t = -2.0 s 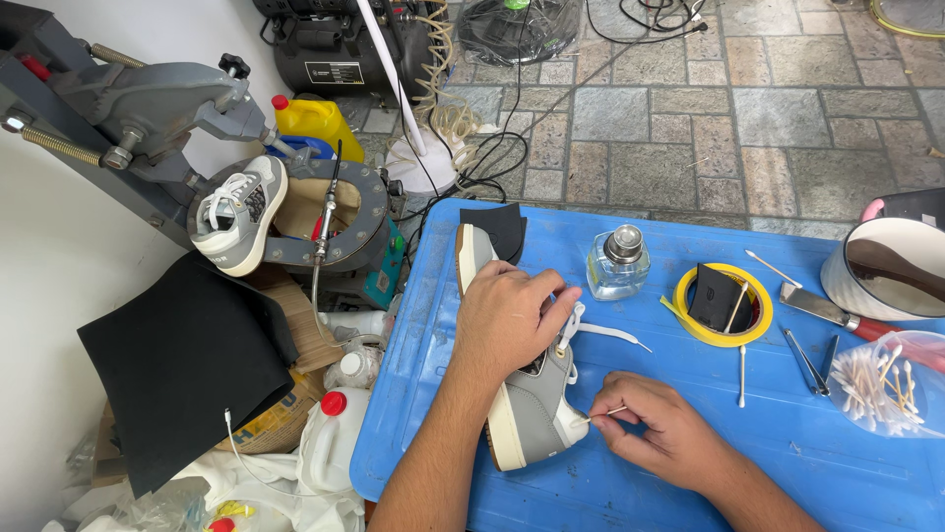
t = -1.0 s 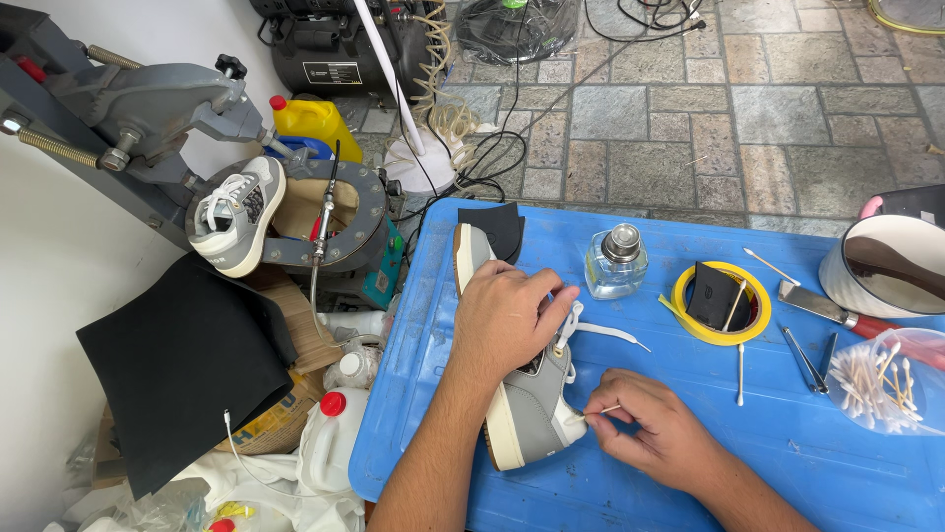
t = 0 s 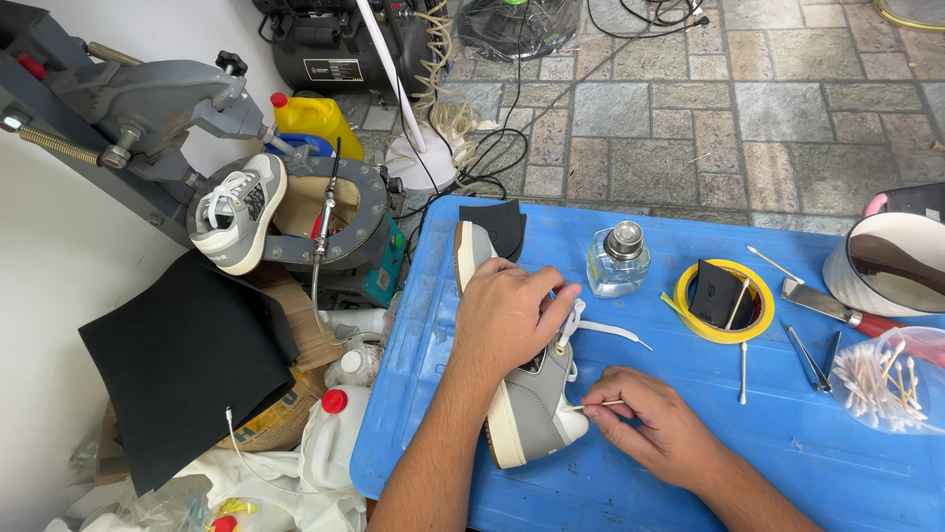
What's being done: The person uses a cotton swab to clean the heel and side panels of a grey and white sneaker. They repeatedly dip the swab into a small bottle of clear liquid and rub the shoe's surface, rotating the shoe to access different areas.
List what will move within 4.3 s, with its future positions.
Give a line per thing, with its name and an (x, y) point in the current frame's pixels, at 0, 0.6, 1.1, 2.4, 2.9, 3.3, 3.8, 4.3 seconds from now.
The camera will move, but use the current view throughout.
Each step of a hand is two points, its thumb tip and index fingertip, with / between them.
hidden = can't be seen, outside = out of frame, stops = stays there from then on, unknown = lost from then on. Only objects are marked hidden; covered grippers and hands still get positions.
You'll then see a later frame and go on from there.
cotton swab: (601, 405) (599, 411) (600, 412) (591, 400) (590, 414) (593, 429) stops
right hand: (591, 418)/(590, 407) (592, 422)/(591, 412) (594, 422)/(593, 412) (580, 411)/(580, 391) (585, 425)/(580, 410) (590, 437)/(586, 425) (593, 442)/(591, 434) (594, 439)/(595, 430)

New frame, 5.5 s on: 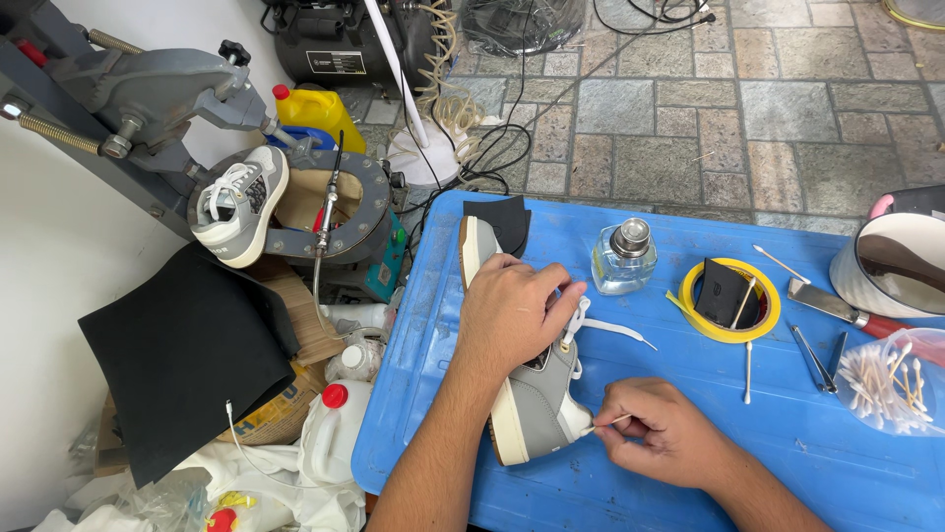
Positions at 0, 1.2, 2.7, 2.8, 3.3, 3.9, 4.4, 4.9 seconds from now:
grey and white sneaker: (521, 349) (520, 350) (492, 340) (492, 341) (496, 345) (496, 352) (484, 352) (484, 350)
cotton swab: (608, 423) (608, 426) (631, 393) (630, 393) (630, 389) (632, 373) (678, 325) (661, 253)
left hand: (585, 287)/(560, 292) (586, 289)/(560, 294) (488, 259)/(489, 282) (487, 262)/(488, 283) (482, 294)/(482, 302) (539, 374)/(530, 363) (547, 377)/(537, 367) (530, 393)/(512, 309)
right hand: (599, 433)/(607, 427) (604, 441)/(611, 434) (630, 399)/(621, 399) (631, 396)/(622, 397) (629, 396)/(633, 393) (633, 383)/(631, 356) (678, 336)/(684, 329) (660, 256)/(683, 262)

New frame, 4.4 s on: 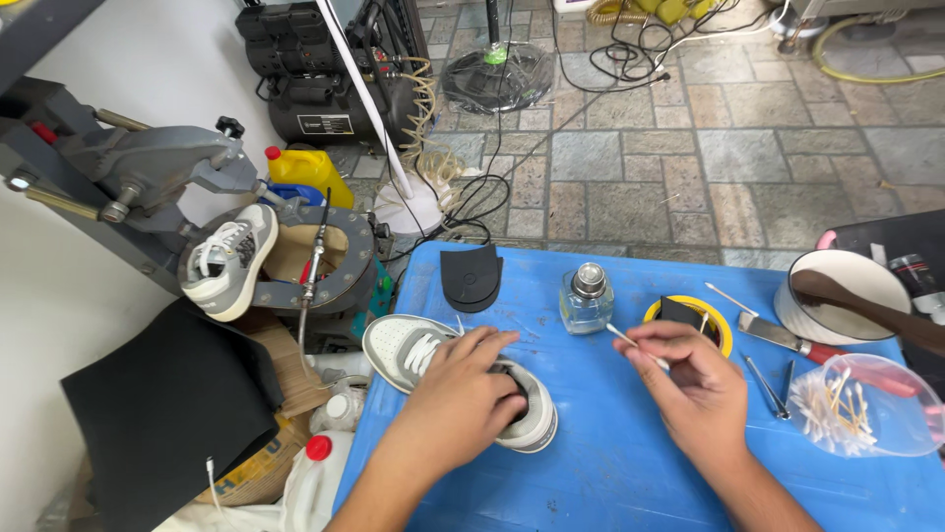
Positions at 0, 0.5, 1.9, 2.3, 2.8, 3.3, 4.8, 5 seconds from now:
grey and white sneaker: (462, 381) (459, 378) (482, 338) (480, 346) (479, 346) (446, 345) (463, 340) (463, 340)
cotton swab: (638, 346) (615, 280) (634, 287) (607, 356) (582, 389) (553, 395) stops
left hand: (521, 402)/(512, 393) (504, 417)/(485, 339) (563, 404)/(527, 341) (557, 456)/(479, 375) (521, 446)/(467, 378) (480, 430)/(469, 406) (482, 422)/(474, 399) (482, 423)/(474, 400)
right hand: (639, 356)/(643, 349) (616, 284)/(635, 288) (631, 293)/(649, 292) (611, 364)/(608, 346) (583, 387)/(573, 394) (553, 392)/(542, 400) (550, 400)/(541, 393) (550, 403)/(538, 395)

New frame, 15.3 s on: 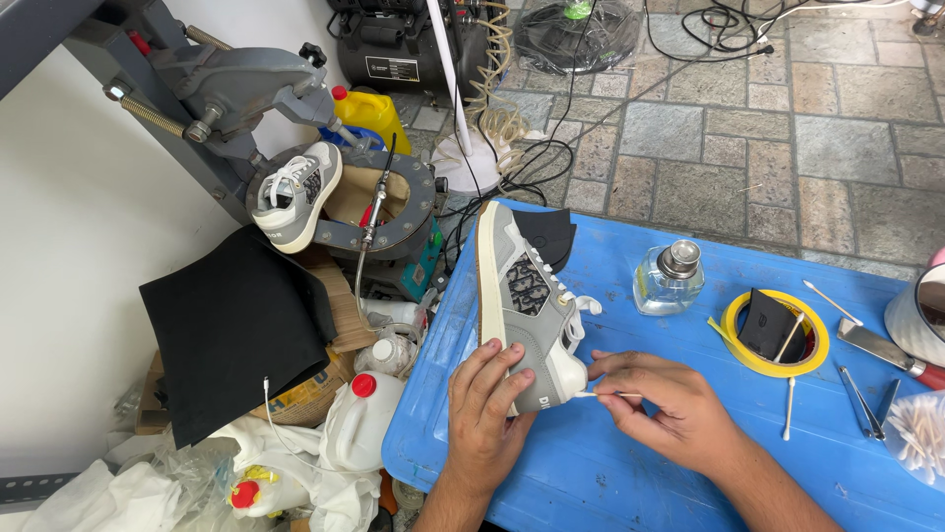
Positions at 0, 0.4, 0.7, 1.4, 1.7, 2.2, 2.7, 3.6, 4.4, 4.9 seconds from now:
grey and white sneaker: (526, 309) (522, 310) (536, 313) stops
cotton swab: (608, 395) (614, 388) (625, 382) (624, 381) (618, 375) (616, 376) (626, 382) (618, 377) (616, 373) (626, 382)
left hand: (539, 405)/(528, 373) (547, 404)/(525, 376) (542, 408)/(545, 379) (544, 409)/(554, 384) (542, 410)/(552, 383) (539, 411)/(553, 385) stops
right hand: (609, 401)/(601, 389) (608, 398)/(600, 383) (615, 390)/(608, 376) stops

